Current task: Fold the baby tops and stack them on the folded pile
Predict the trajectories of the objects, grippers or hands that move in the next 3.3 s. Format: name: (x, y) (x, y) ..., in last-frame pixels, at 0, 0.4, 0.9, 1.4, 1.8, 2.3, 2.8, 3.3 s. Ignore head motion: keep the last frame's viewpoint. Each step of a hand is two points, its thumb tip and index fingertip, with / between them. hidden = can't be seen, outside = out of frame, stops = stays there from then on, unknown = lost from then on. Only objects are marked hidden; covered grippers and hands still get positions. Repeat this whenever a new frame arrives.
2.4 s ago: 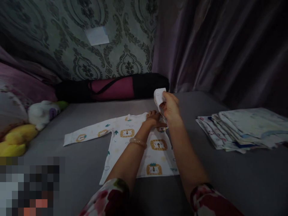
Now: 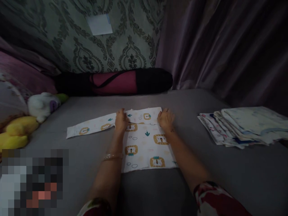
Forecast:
left hand: (126, 115)/(126, 109) (133, 112)/(132, 107) (145, 118)/(143, 112) (142, 117)/(133, 111) (138, 116)/(129, 112) (131, 124)/(130, 118) (131, 125)/(129, 119) (129, 123)/(129, 119)
right hand: (162, 112)/(163, 112) (157, 111)/(159, 105) (148, 117)/(149, 109) (152, 115)/(157, 109) (153, 115)/(158, 109) (152, 116)/(156, 109) (144, 117)/(145, 111) (136, 119)/(136, 112)

